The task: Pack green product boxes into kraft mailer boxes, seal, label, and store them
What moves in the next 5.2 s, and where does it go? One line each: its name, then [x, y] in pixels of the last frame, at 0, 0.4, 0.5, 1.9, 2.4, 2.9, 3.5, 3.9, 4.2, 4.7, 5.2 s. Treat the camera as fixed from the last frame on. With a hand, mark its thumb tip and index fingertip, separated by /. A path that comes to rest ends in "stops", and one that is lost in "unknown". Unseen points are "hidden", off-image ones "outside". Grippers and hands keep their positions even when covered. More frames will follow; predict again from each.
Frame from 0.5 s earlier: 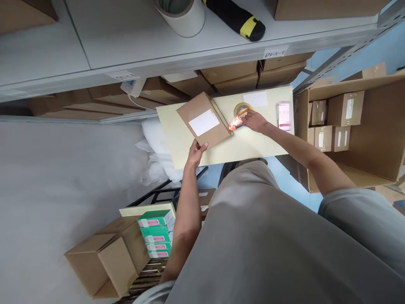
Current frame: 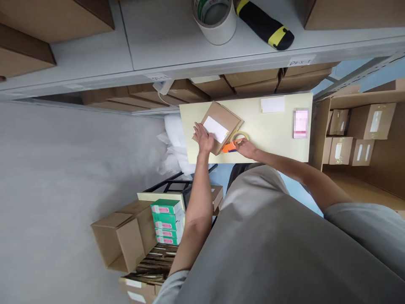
kraft mailer box with white label: [220, 127] [214, 127] [215, 127] [217, 124] [218, 125] [219, 128] [211, 131] [207, 132] [206, 133] [204, 136] [201, 138]
orange and blue tape dispenser: [235, 144] [235, 145] [234, 146] [249, 135] [269, 124] [258, 126] [245, 128] [245, 131] [245, 134] [255, 124] [251, 132]
left hand: [214, 132]/[200, 121] [238, 119]/[215, 116] [238, 122]/[215, 116] [235, 145]/[225, 124] [234, 146]/[226, 124] [231, 150]/[227, 129] [229, 152]/[220, 136] [227, 143]/[216, 135] [227, 143]/[216, 134] [225, 146]/[218, 136] [211, 147]/[214, 136]

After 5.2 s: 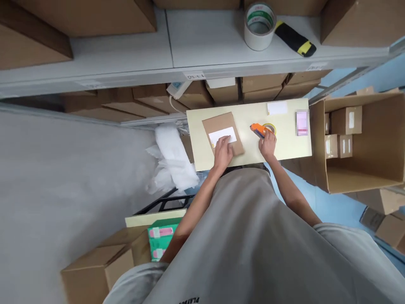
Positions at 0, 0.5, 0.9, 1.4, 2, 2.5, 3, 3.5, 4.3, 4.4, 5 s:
kraft mailer box with white label: [223, 136] [223, 137] [222, 137] [223, 140] [237, 143] stops
orange and blue tape dispenser: [263, 130] [263, 131] [263, 131] [263, 131] [263, 131] [263, 131] [264, 127] [273, 118] [198, 26] [201, 29] [197, 29]
left hand: [230, 145]/[231, 135] [237, 152]/[237, 141] [236, 153]/[238, 142] [235, 117]/[229, 110] [215, 142]/[218, 144] [232, 142]/[229, 145] [230, 137]/[216, 128] [258, 131]/[258, 125] [219, 91]/[216, 78] [219, 102]/[216, 92] [220, 142]/[218, 139]
right hand: [262, 140]/[265, 132] [246, 150]/[240, 148] [246, 148]/[241, 148] [245, 152]/[238, 154] [261, 142]/[256, 149] [253, 139]/[251, 138] [262, 136]/[262, 131] [268, 130]/[270, 126] [210, 48]/[199, 27] [211, 49]/[200, 24] [256, 140]/[259, 140]

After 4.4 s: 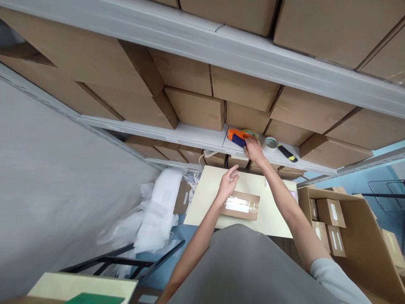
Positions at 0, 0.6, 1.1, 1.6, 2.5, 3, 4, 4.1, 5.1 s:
kraft mailer box with white label: [240, 205] [242, 204] [248, 190] [244, 197] stops
white shipping label: [275, 183] [275, 183] [275, 183] [275, 183] [275, 183] [274, 182] [277, 181] [278, 181] [287, 182]
left hand: [240, 172]/[239, 165] [226, 200]/[224, 197] [228, 202]/[229, 195] [223, 204]/[225, 198] [268, 187]/[267, 185] [265, 187]/[265, 185] [271, 180]/[268, 182] [271, 179]/[268, 182] [278, 188]/[278, 183]
right hand: [244, 146]/[242, 137] [256, 206]/[257, 207] [262, 204]/[262, 205] [267, 216]/[263, 210] [279, 189]/[278, 187] [278, 187]/[276, 186] [283, 184]/[279, 184] [282, 184]/[279, 183] [292, 177]/[289, 180]

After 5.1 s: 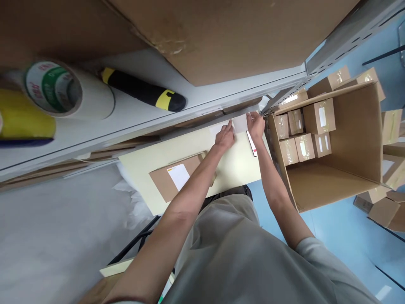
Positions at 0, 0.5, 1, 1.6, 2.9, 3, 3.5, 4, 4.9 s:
white shipping label: [240, 123] [241, 124] [248, 130] [244, 140] [26, 287] [3, 303] [30, 292] outside outside
left hand: [232, 136]/[234, 125] [233, 138]/[234, 126] [235, 139]/[234, 125] [239, 140]/[246, 142] [63, 260]/[100, 243] [37, 282]/[92, 252] [79, 248]/[96, 245] [51, 275]/[97, 250] [66, 298]/[89, 275]
right hand: [247, 111]/[246, 115] [250, 117]/[248, 119] [259, 123]/[256, 126] [244, 156]/[238, 148] [81, 271]/[88, 231] [74, 277]/[84, 231] [83, 284]/[92, 231] [119, 272]/[97, 243] [97, 286]/[76, 248]

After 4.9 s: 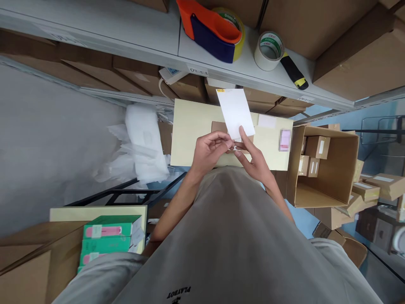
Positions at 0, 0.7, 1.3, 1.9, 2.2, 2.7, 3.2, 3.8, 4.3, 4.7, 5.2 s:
white shipping label: [235, 113] [209, 131] [192, 140] [182, 145] [185, 150] [211, 143] [232, 136] [254, 149] [247, 148] [234, 135] [235, 137]
label backing paper strip: hidden hidden [192, 148] [138, 135] hidden hidden hidden hidden hidden hidden hidden
left hand: [235, 141]/[229, 143] [215, 142]/[211, 144] [189, 150]/[191, 151] [139, 133]/[139, 134] unknown
right hand: [232, 151]/[234, 123] [212, 151]/[216, 134] [196, 152]/[199, 155] [187, 158]/[193, 159] [188, 157]/[193, 159] [214, 151]/[216, 153] [228, 156]/[226, 156] [254, 152]/[254, 156] [250, 150]/[253, 153] [246, 142]/[246, 143] [239, 140]/[242, 144]

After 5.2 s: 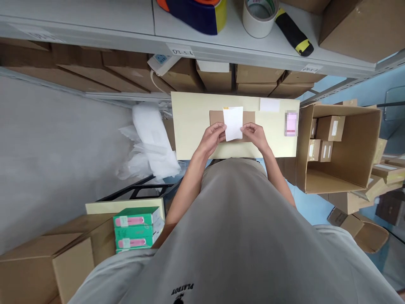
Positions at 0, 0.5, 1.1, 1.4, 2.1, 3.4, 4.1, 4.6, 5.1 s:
left hand: [228, 124]/[224, 129] [229, 128]/[226, 129] [226, 128]/[226, 130] [226, 128]/[226, 129] [226, 127]/[226, 129] [231, 132]/[227, 130] [230, 127]/[226, 129] [228, 125]/[225, 128] [234, 128]/[234, 117]
right hand: [238, 127]/[242, 131] [240, 130]/[243, 134] [241, 130]/[242, 133] [241, 129]/[242, 133] [241, 129]/[242, 133] [236, 133]/[242, 133] [235, 125]/[242, 132] [237, 122]/[242, 130] [235, 125]/[233, 118]

